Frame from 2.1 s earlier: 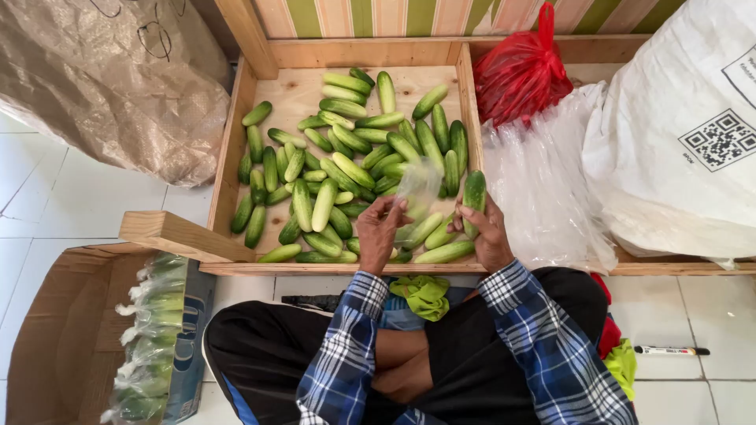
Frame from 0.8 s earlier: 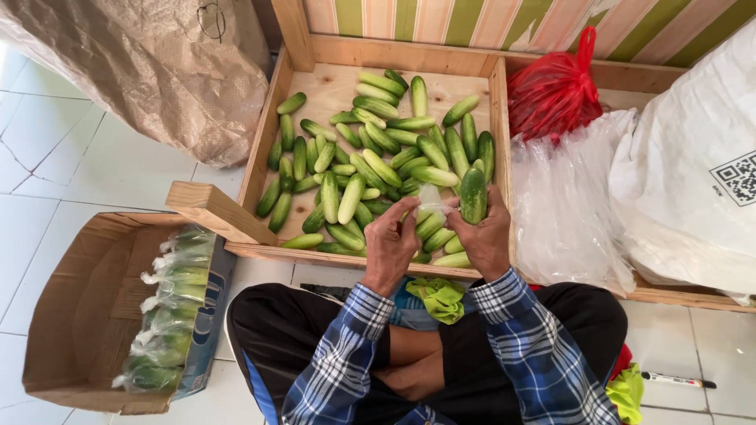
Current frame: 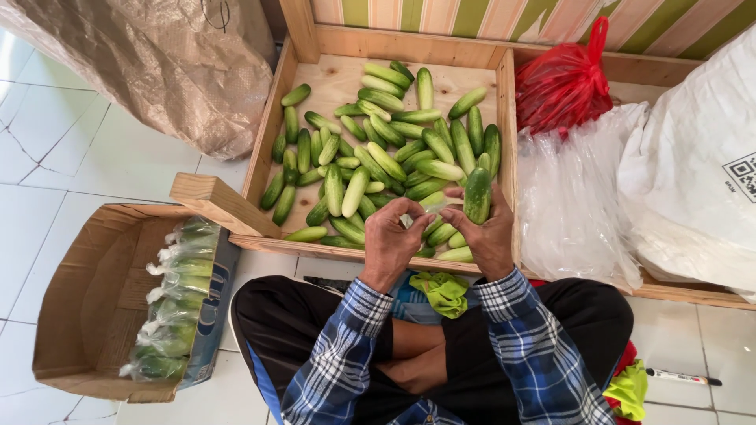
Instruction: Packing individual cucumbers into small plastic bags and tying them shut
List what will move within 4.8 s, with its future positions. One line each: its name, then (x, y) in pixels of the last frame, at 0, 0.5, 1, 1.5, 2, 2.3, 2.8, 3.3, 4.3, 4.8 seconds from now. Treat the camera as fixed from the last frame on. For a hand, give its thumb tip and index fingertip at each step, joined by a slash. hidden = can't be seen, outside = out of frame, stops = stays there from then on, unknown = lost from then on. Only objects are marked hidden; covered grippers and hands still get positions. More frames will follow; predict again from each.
dark green cucumber: (477, 195) (472, 200) (472, 212) (485, 207) (441, 212) (437, 214) (419, 224) (413, 227) (422, 224) (423, 226)
small clear plastic bag: (433, 207) (425, 208) (425, 216) (437, 212) (429, 217) (427, 217) (414, 224) (409, 223) (421, 220) (421, 223)
left hand: (434, 214)/(424, 217) (419, 214)/(415, 215) (408, 216)/(411, 214) (421, 204)/(424, 203) (429, 199)/(434, 194) (429, 200)/(433, 193) (411, 206)/(416, 202) (408, 230)/(402, 206) (404, 209)/(409, 203) (415, 218)/(408, 200)
right hand: (441, 208)/(464, 187) (440, 212)/(460, 202) (440, 215)/(456, 212) (487, 214)/(490, 188) (433, 224)/(446, 195) (430, 225)/(443, 195) (430, 224)/(427, 221) (435, 218)/(432, 219) (444, 206)/(450, 200) (444, 204)/(452, 196)

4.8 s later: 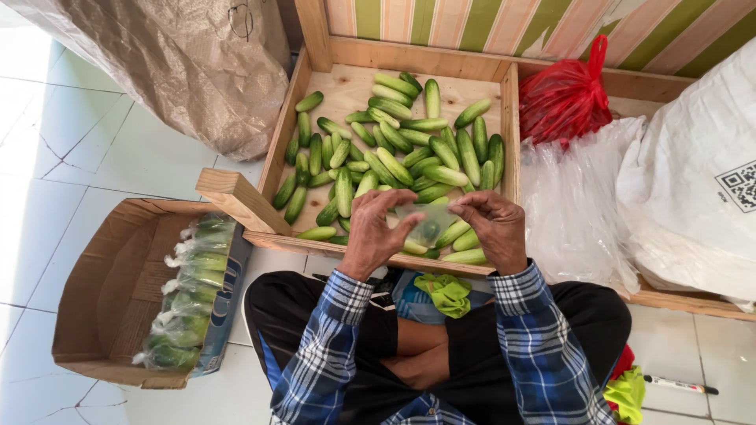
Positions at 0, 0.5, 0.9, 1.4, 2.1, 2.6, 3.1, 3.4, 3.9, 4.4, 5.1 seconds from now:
dark green cucumber: (429, 226) (427, 232) (431, 229) (426, 245) (440, 237) (441, 246) (442, 248) (438, 247) (427, 251) (419, 256) (432, 250)
small clear plastic bag: (426, 222) (424, 227) (431, 223) (426, 239) (440, 230) (441, 239) (443, 241) (439, 243) (429, 246) (421, 251) (434, 243)
left hand: (421, 217)/(416, 200) (433, 216)/(430, 206) (426, 199)/(424, 201) (444, 207)/(444, 204) (441, 215)/(440, 210) (440, 217)/(443, 211) (452, 226)/(452, 211) (451, 223)/(450, 215) (446, 225)/(449, 213) (450, 229)/(453, 232) (444, 217)/(449, 214)
right hand: (449, 205)/(456, 198) (439, 214)/(445, 207) (437, 205)/(442, 200) (437, 216)/(447, 183) (447, 209)/(454, 207) (447, 219)/(454, 215) (451, 222)/(459, 214) (444, 227)/(452, 217) (448, 229)/(453, 201) (447, 220)/(443, 219) (460, 213)/(462, 183)

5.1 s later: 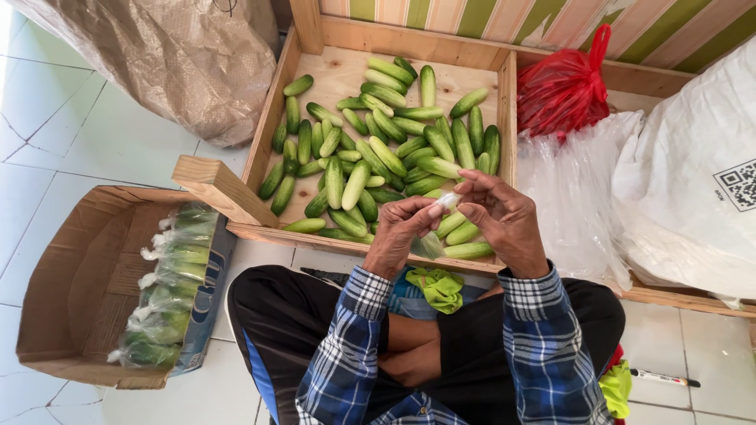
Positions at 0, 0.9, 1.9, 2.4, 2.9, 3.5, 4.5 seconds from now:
dark green cucumber: (428, 243) (428, 253) (391, 219) (392, 215) (409, 208) (405, 225) (415, 235)
small clear plastic bag: (430, 236) (429, 246) (400, 217) (398, 218) (408, 210) (405, 224) (412, 228)
left hand: (441, 209)/(446, 206) (442, 219)/(446, 220) (398, 210)/(413, 210) (397, 217)/(406, 211) (409, 233)/(402, 226) (395, 222)/(401, 214) (407, 224)/(405, 218)
right hand: (458, 205)/(461, 173) (446, 218)/(450, 210) (421, 234)/(422, 229) (421, 242)/(422, 239) (413, 240)/(411, 235) (408, 214)/(404, 214) (413, 217)/(412, 215)

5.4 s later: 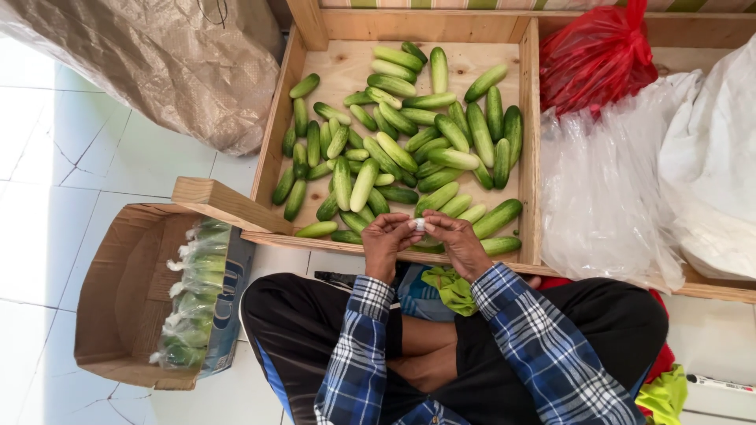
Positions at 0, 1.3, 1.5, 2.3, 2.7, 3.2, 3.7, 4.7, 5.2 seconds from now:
dark green cucumber: (425, 240) (424, 238) (424, 240) (421, 232) (371, 239) (245, 273) (180, 322) (197, 335) (198, 339)
small clear plastic bag: (422, 231) (420, 228) (420, 230) (417, 229) (365, 238) (238, 276) (176, 328) (191, 337) (192, 339)
left hand: (416, 224)/(409, 216) (409, 220)/(409, 218) (408, 221)/(409, 220) (403, 223)/(401, 223) (331, 230)/(326, 231) (179, 278)/(177, 281) (119, 333)/(121, 338) (161, 338)/(161, 341) (172, 342)/(150, 340)
right hand: (424, 227)/(421, 223) (417, 226)/(418, 206) (418, 225)/(417, 215) (409, 241)/(419, 206) (379, 252)/(378, 223) (262, 286)/(262, 257) (189, 336)/(187, 317) (194, 357)/(209, 342) (196, 358)/(206, 341)

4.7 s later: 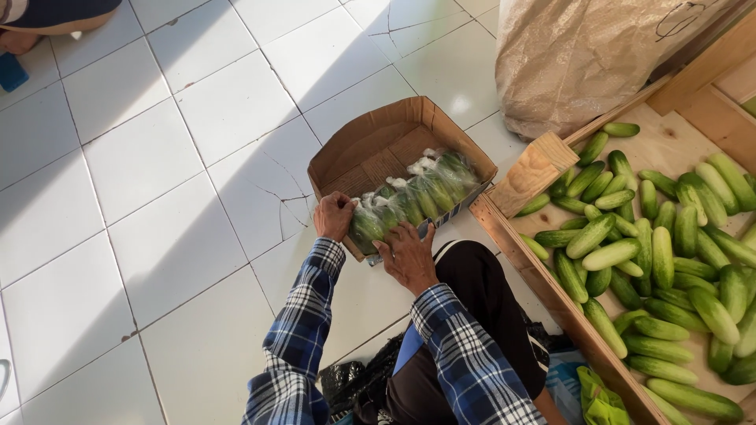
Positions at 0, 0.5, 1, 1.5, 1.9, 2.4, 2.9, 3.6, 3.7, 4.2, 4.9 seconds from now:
left hand: (355, 203)/(351, 204) (366, 215)/(355, 199) (370, 225)/(360, 203) (403, 221)/(404, 218) (457, 231)/(476, 228) (581, 298)/(599, 301) (626, 336)/(634, 335) (615, 308)/(632, 292) (617, 313)/(640, 293) (614, 320)/(656, 289) (636, 326)/(664, 313)
right hand: (376, 242)/(384, 240) (377, 244)/(382, 237) (374, 246)/(381, 235) (413, 231)/(408, 225) (466, 245)/(466, 233) (585, 316)/(586, 308) (637, 356)/(633, 352) (627, 296)/(644, 284) (633, 292)/(658, 279) (637, 279)/(661, 273) (649, 334)/(663, 331)

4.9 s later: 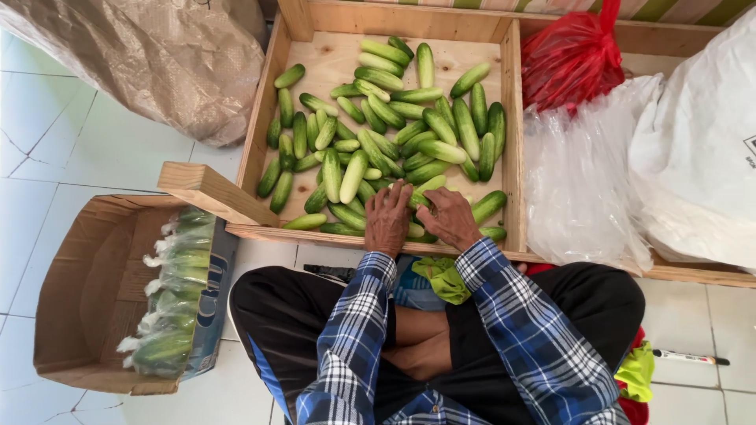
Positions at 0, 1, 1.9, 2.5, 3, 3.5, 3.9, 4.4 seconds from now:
pale green cucumber: hidden (370, 204) (425, 269) (412, 240) (407, 240) (413, 257) (418, 261) (405, 266)
lime green cloth: (441, 277) (439, 262) (454, 239) (426, 277) (423, 274) (432, 244) (447, 225) (428, 245)
left hand: (410, 208)/(410, 185) (366, 202)/(349, 185) (419, 241)/(425, 226) (398, 231)/(407, 210) (396, 238)/(402, 215) (400, 240)/(406, 217) (412, 246)/(414, 228) (395, 242)/(402, 230)
right hand: (417, 207)/(423, 195) (442, 266)/(432, 245) (455, 252)/(439, 238) (434, 288)/(411, 276) (432, 288)/(413, 274) (436, 255)/(426, 243) (451, 232)/(441, 216) (435, 253)/(420, 241)

